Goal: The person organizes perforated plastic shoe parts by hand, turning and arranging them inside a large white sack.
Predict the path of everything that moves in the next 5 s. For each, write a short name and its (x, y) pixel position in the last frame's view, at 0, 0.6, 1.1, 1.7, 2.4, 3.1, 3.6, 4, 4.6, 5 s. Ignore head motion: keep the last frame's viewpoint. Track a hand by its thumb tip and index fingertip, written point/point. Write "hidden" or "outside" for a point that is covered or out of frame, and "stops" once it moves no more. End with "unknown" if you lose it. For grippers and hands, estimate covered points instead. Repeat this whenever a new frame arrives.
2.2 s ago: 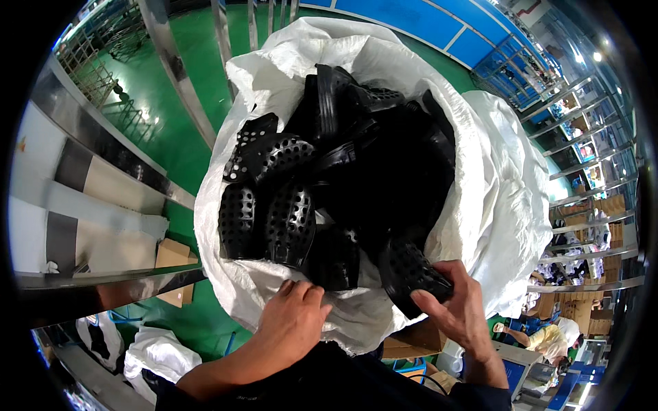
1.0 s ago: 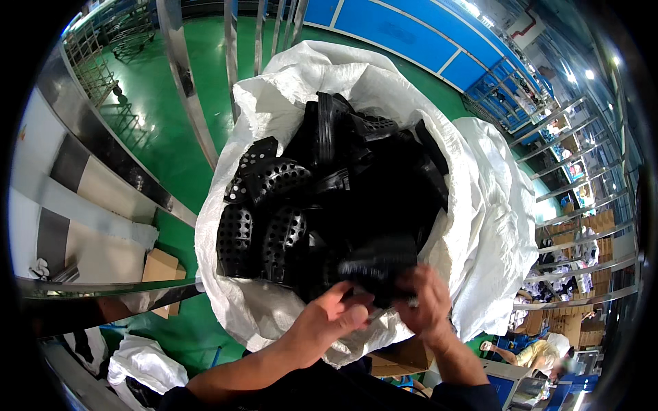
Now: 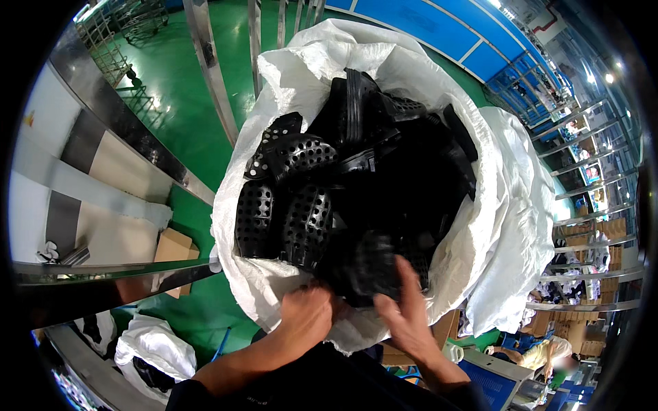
black perforated shoe part: (372, 265) (374, 252) stops
black perforated shoe part: (360, 105) (360, 105) (360, 105) (360, 105) (360, 105) (317, 295) (292, 277) (298, 278) (341, 205) (261, 249)
black perforated shoe part: (302, 156) (302, 156) (302, 156) (302, 156) (302, 156) (302, 156) (312, 131) (393, 97) (394, 151) (316, 150)
left hand: (322, 304)/(322, 298) (334, 290)/(324, 297) (334, 292)/(323, 298) (386, 355)/(403, 344) (397, 354)/(403, 347) (309, 285)/(314, 247) (271, 258)/(276, 235) (287, 232)/(299, 205) (357, 138)/(355, 142) (215, 160)/(257, 151)
right hand: (381, 296)/(404, 255) (398, 292)/(436, 247) (402, 298)/(426, 259) (455, 270)/(451, 263) (337, 100)/(364, 54) (384, 259)/(357, 213) (340, 147)/(342, 122) (419, 108)/(402, 106) (404, 196)/(392, 115) (435, 208)/(427, 189)

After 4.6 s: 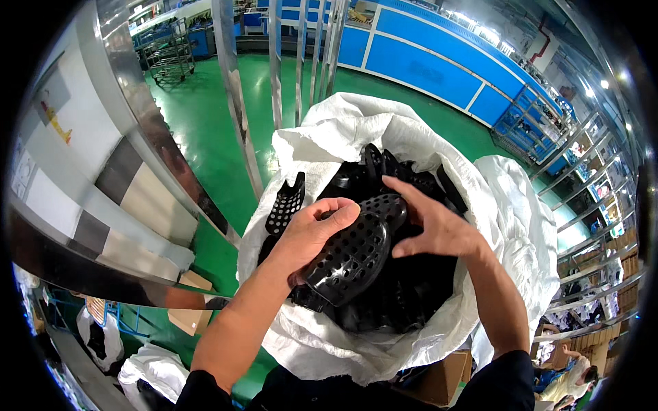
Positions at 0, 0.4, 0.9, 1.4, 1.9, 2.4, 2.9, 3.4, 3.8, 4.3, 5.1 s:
black perforated shoe part: (347, 259) (278, 290) (270, 331) (295, 336) (301, 335) (311, 342) (309, 343) (322, 351) (300, 352) (287, 352) (347, 324)
black perforated shoe part: (383, 214) (323, 216) (299, 260) (316, 277) (324, 270) (334, 295) (327, 293) (348, 303) (396, 299) (375, 300) (371, 297)
black perforated shoe part: hidden (407, 250) (429, 286) (408, 306) (406, 299) (413, 310) (406, 293) (406, 293) hidden hidden hidden
left hand: (353, 205)/(355, 208) (250, 221)/(279, 216) (242, 282)/(256, 273) (282, 306)/(283, 288) (285, 298)/(287, 285) (304, 320)/(304, 308) (298, 318)/(297, 304) (322, 332)/(325, 312) (297, 333)/(300, 318) (279, 328)/(288, 321) (288, 335)/(291, 330)
right hand: (393, 249)/(384, 183) (423, 258)/(419, 242) (462, 290)/(444, 283) (432, 313)/(436, 306) (382, 361)/(397, 338) (432, 349)/(432, 331) (434, 330)/(442, 313) (381, 347)/(400, 310) (419, 274)/(407, 258) (382, 281)/(379, 256) (372, 380)/(386, 333)

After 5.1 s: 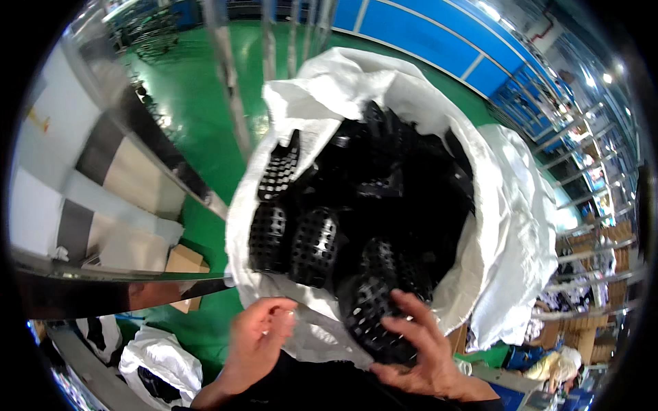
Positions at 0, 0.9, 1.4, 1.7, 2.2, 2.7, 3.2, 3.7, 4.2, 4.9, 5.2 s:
large white woven sack: (365, 203) (355, 203) (345, 201) (351, 201) (353, 203) (365, 200) stops
black perforated shoe part: (377, 319) (434, 269) (417, 274) stops
black perforated shoe part: hidden hidden hidden hidden hidden hidden (387, 170) (332, 226) (336, 248) (381, 190) (392, 218)
black perforated shoe part: hidden hidden hidden hidden hidden (388, 126) (388, 126) (388, 126) (377, 116) (428, 156) (436, 168)
left hand: (288, 316)/(291, 309) (389, 319)/(384, 313) (377, 317)/(368, 298) (387, 315)/(378, 305) (384, 306)/(375, 309) (396, 336)/(399, 327) (395, 315)/(394, 289) (320, 234)/(335, 212) (322, 275)/(332, 240) (389, 224)/(363, 170) (368, 233)/(363, 179)
right hand: (383, 363)/(400, 312) (398, 308)/(430, 271) (393, 314)/(423, 273) (392, 316)/(413, 274) (437, 284)/(447, 258) (471, 184)/(478, 139) (418, 180)/(416, 170) (410, 167)/(417, 164) (375, 137)/(388, 129) (420, 213)/(419, 184) (425, 233)/(415, 202)

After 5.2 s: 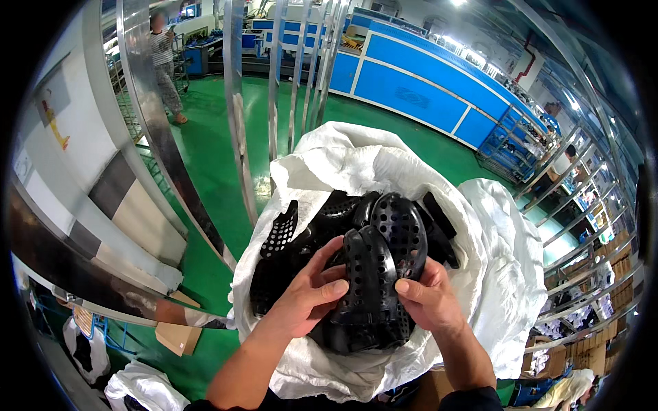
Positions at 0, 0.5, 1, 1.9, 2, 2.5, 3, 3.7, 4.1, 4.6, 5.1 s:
black perforated shoe part: (368, 273) (331, 272) (358, 271) (366, 390) (375, 394) (353, 335) (395, 322) (367, 320) (365, 313) (354, 316) (349, 315)
black perforated shoe part: (399, 232) (416, 241) (395, 303) (394, 317) (396, 321) (395, 316) (395, 316) (395, 316) (395, 316) (395, 316) (393, 310)
left hand: (347, 285)/(347, 243) (332, 265)/(324, 255) (354, 283)/(349, 261) (356, 390)/(365, 370) (367, 394)/(374, 378) (337, 331)/(347, 324) (325, 369)/(325, 352) (294, 333)/(287, 311) (370, 357)/(376, 330) (360, 357)/(367, 328) (395, 342)/(406, 332)
right hand: (395, 283)/(387, 260) (426, 268)/(413, 264) (394, 281)/(381, 291) (396, 344)/(416, 328) (392, 347)/(411, 336) (358, 391)/(387, 346) (392, 358)/(414, 328) (369, 356)/(381, 331) (402, 342)/(411, 321) (398, 361)/(419, 330) (438, 369)/(441, 370)

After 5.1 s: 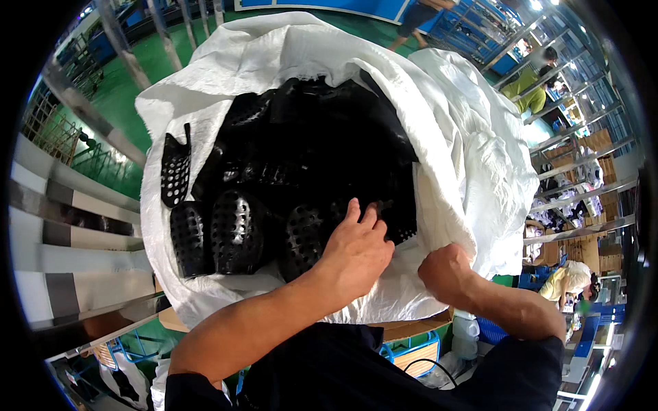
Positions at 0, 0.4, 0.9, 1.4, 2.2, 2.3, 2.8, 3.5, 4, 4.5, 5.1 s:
large white woven sack: (303, 173) (299, 169) (304, 170) (302, 166) (297, 161) stops
black perforated shoe part: (355, 218) (343, 220) (343, 225) (341, 226) hidden hidden hidden hidden hidden hidden (347, 234)
black perforated shoe part: hidden hidden hidden hidden (455, 189) (443, 193) (340, 212) (369, 149) (338, 122) (297, 228) (386, 175)
black perforated shoe part: hidden hidden hidden hidden (403, 195) (391, 191) (298, 167) hidden hidden hidden (270, 261)
left hand: (368, 259)/(379, 243) (377, 269)/(376, 255) (371, 275)/(370, 264) (377, 271)/(373, 260) (366, 207)/(348, 160) (375, 218)/(360, 161) (277, 210)/(308, 149) (313, 231)/(303, 159) (276, 227)/(268, 164) (193, 247)/(202, 214) (215, 224)/(222, 199)
right hand: (431, 279)/(434, 280) (415, 259)/(413, 249) (423, 232)/(431, 227) (422, 226)/(416, 208) (446, 202)/(436, 174) (434, 208)/(416, 174) (342, 236)/(328, 219) (251, 218)/(246, 178) (216, 215)/(191, 167) (334, 283)/(312, 210) (391, 251)/(410, 192)

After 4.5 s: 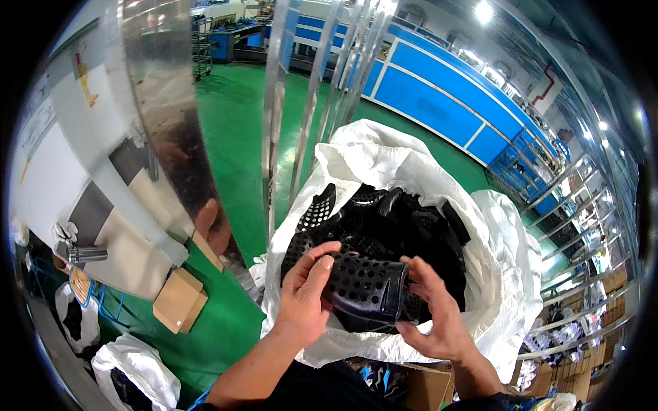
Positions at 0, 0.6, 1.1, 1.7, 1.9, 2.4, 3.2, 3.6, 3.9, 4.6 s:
black perforated shoe part: (367, 288) (435, 272) (436, 280) (348, 268) (326, 260) (432, 280) (429, 311) (429, 311) (429, 311) (422, 313)
black perforated shoe part: hidden (360, 296) (291, 362) (283, 356) (282, 352) (287, 363) (349, 321) (434, 299) (403, 304) (401, 304)
left hand: (327, 263)/(339, 247) (336, 258)/(344, 245) (318, 340)/(322, 325) (302, 327)/(295, 304) (297, 324)/(287, 299) (318, 341)/(321, 320) (333, 272)/(340, 277) (382, 327)/(395, 298) (377, 335)/(388, 299) (390, 335)/(402, 324)
right hand: (404, 316)/(415, 267) (444, 300)/(457, 276) (440, 301)/(459, 282) (334, 297)/(366, 271) (315, 290)/(343, 261) (416, 307)/(441, 287) (336, 367)/(372, 321) (421, 319)/(440, 301) (394, 340)/(418, 302) (412, 345)/(416, 319)

